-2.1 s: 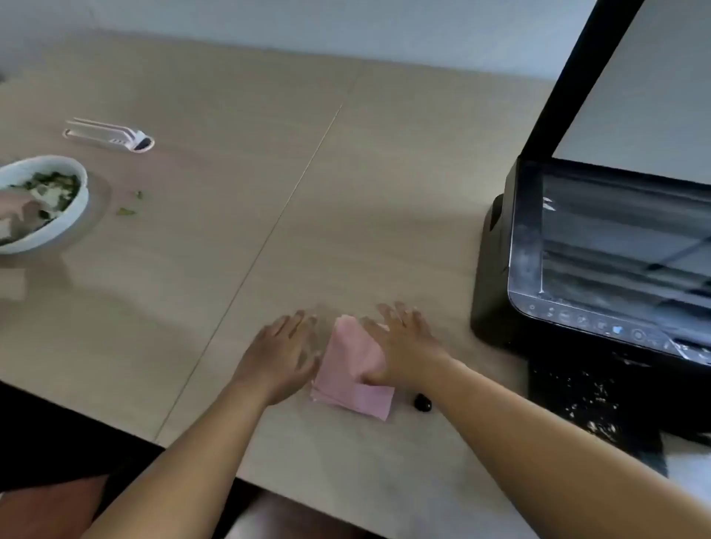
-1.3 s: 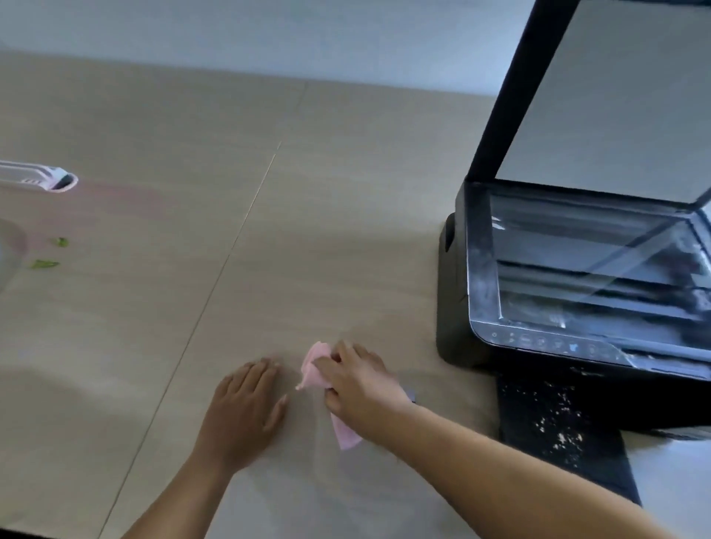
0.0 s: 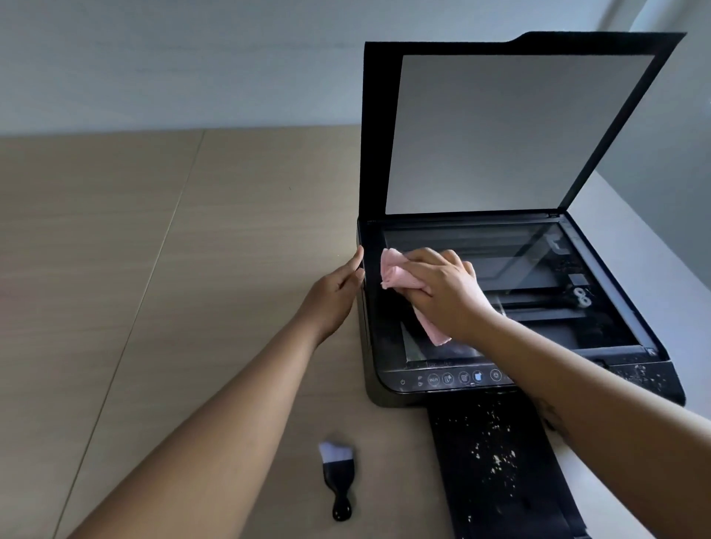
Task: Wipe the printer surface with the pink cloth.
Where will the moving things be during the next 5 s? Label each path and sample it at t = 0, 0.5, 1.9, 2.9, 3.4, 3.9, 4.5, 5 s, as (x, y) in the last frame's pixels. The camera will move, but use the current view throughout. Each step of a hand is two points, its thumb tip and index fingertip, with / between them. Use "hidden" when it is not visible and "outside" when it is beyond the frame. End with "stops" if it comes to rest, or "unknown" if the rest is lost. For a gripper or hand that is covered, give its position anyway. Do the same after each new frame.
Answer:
pink cloth: (409, 289) (397, 303) (418, 373) (496, 381) (556, 400) (547, 399) (576, 398) (514, 354)
left hand: (362, 269)/(362, 245) (359, 270)/(362, 247) (397, 271)/(409, 244) (422, 276)/(416, 239) (449, 299)/(434, 265) stops
right hand: (394, 286)/(386, 271) (412, 320)/(383, 294) (428, 392)/(391, 356) (503, 399)/(477, 350) (550, 401)/(529, 383) (542, 405)/(532, 377) (567, 392)/(556, 376) (502, 367)/(480, 352)

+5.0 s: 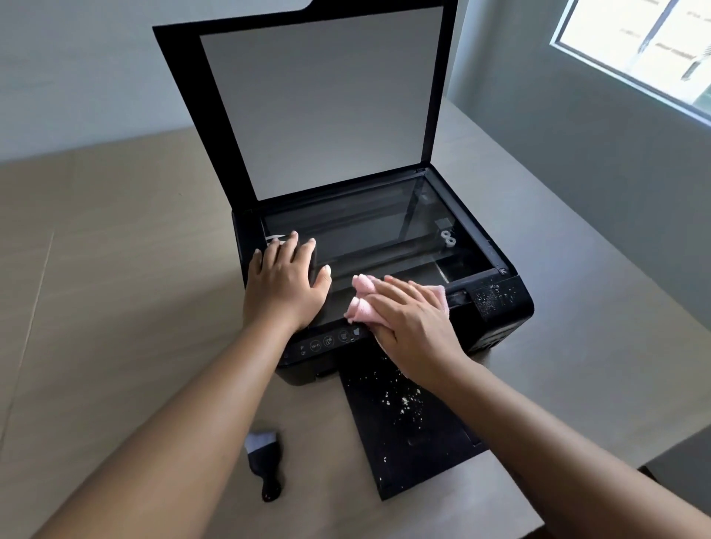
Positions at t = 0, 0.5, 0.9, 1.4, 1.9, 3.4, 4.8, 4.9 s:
pink cloth: (378, 302) (359, 327) (363, 300) (339, 338) (520, 282) (472, 300) (501, 258) (524, 283)
left hand: (324, 268)/(309, 240) (323, 268)/(308, 239) (316, 264)/(308, 238) (311, 265)/(307, 241) (324, 266)/(313, 245) (383, 263)/(382, 244) stops
right hand: (368, 316)/(354, 309) (359, 342)/(336, 331) (366, 319)/(342, 290) (336, 355)/(308, 327) (516, 279)/(502, 260) (472, 300)/(452, 303) (511, 256)/(485, 253) (532, 275)/(504, 279)

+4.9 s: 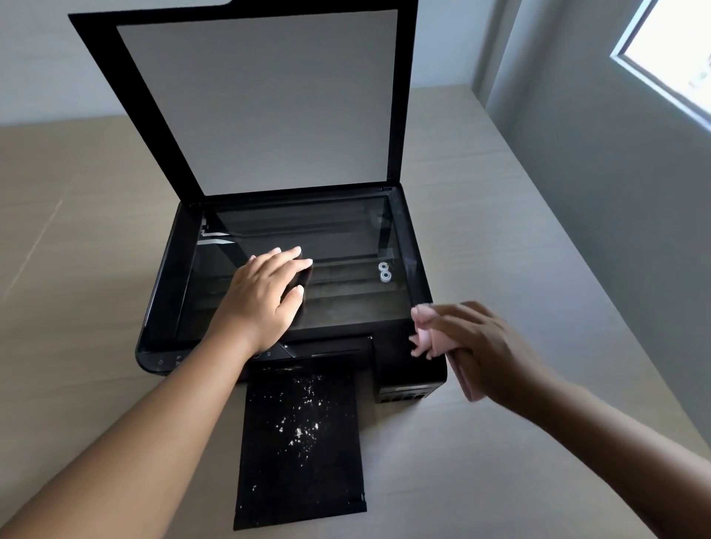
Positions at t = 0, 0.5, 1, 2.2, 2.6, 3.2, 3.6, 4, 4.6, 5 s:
pink cloth: (440, 342) (406, 269) (390, 253) (406, 278) (406, 336) (422, 293) (395, 338) (408, 340) (244, 366) (287, 368)
left hand: (297, 286)/(310, 262) (299, 288)/(310, 262) (300, 288)/(311, 263) (302, 287)/(311, 260) (303, 288)/(309, 261) (304, 291)/(309, 263) (307, 293)/(310, 261) (247, 279)/(264, 268) (198, 284)/(223, 274) (195, 285)/(222, 275)
right hand: (450, 336)/(420, 332) (406, 272)/(392, 254) (392, 259)/(381, 245) (413, 291)/(403, 260) (414, 353)/(407, 324) (432, 306)/(419, 282) (393, 355)/(384, 335) (405, 350)/(395, 325) (242, 376)/(235, 346) (281, 386)/(283, 352)

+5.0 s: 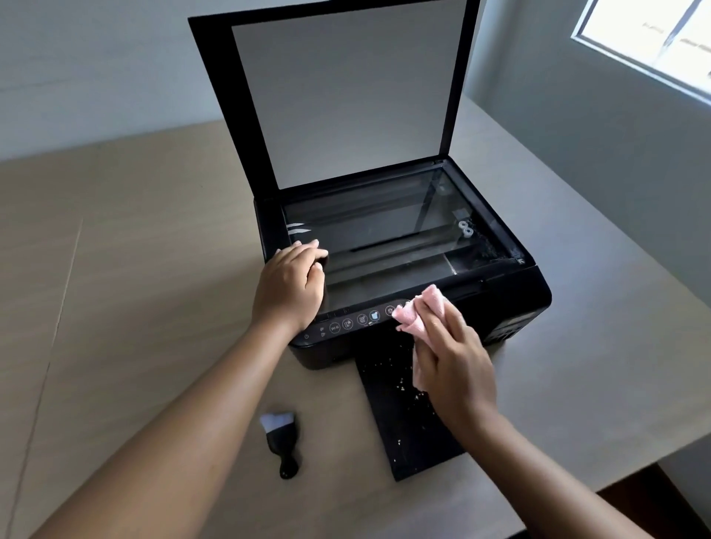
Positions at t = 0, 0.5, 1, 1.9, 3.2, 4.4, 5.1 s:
pink cloth: (418, 322) (378, 329) (506, 293) (489, 225) (483, 280) (394, 337) (400, 363)
left hand: (313, 265)/(324, 257) (319, 269)/(323, 250) (331, 274)/(322, 253) (347, 271)/(323, 247) (313, 273)/(322, 257) (305, 277)/(309, 256) (306, 277)/(311, 255)
right hand: (415, 340)/(410, 309) (386, 347)/(372, 315) (497, 305)/(505, 276) (487, 216)/(472, 210) (473, 299)/(471, 268) (397, 340)/(384, 315) (426, 328)/(422, 338)

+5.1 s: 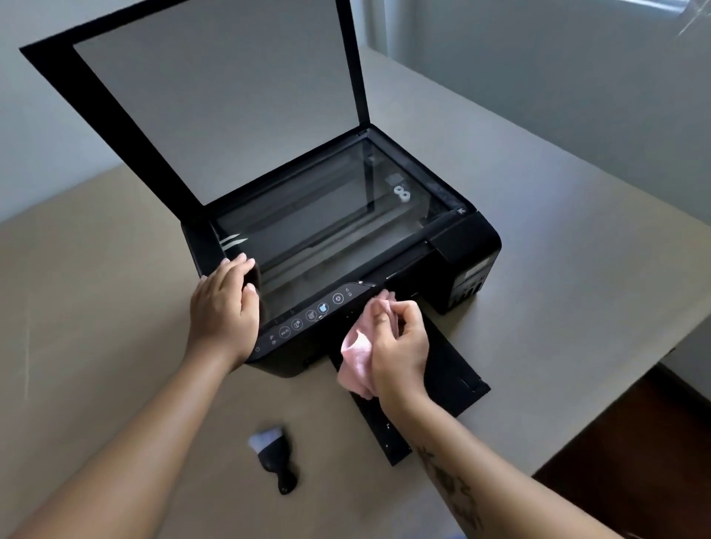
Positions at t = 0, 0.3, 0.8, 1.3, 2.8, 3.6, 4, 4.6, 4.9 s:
pink cloth: (363, 347) (316, 377) (306, 393) (388, 328) (328, 349) (382, 301) (395, 281) (305, 351) (272, 390)
right hand: (381, 305)/(379, 316) (336, 326)/(340, 335) (318, 348)/(317, 348) (401, 288)/(406, 287) (336, 332)/(357, 307) (379, 296)/(412, 263) (392, 279)/(427, 240) (306, 345)/(344, 306) (279, 377)/(310, 341)

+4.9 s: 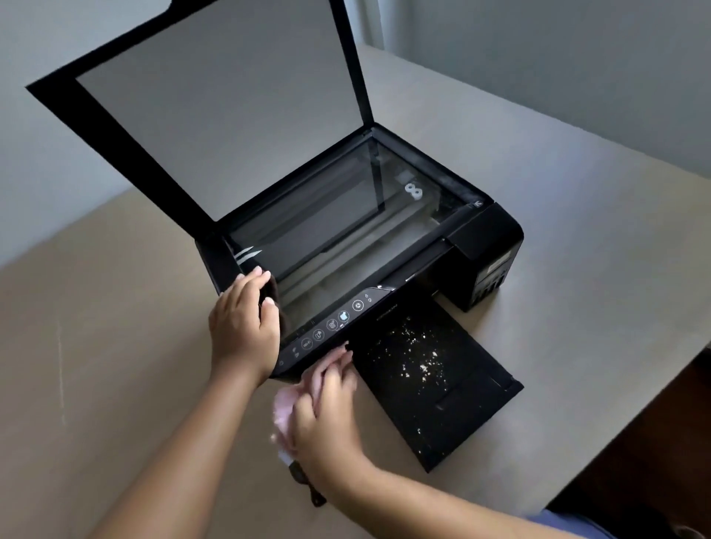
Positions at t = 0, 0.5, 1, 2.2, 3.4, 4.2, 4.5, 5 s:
pink cloth: (300, 405) (372, 354) (412, 285) (424, 166) (429, 184) (435, 259) (408, 290) (324, 324)
left hand: (265, 300)/(267, 276) (267, 301)/(271, 282) (283, 277)/(260, 266) (297, 283)/(272, 268) (296, 278)/(271, 265) (297, 283)/(269, 269) (290, 281)/(272, 262) (258, 307)/(270, 275)
right hand: (305, 392)/(334, 351) (379, 354)/(363, 304) (431, 283)/(391, 280) (418, 168)/(408, 175) (421, 176)/(406, 177) (433, 252)/(422, 243) (397, 286)/(381, 274) (321, 342)/(309, 296)

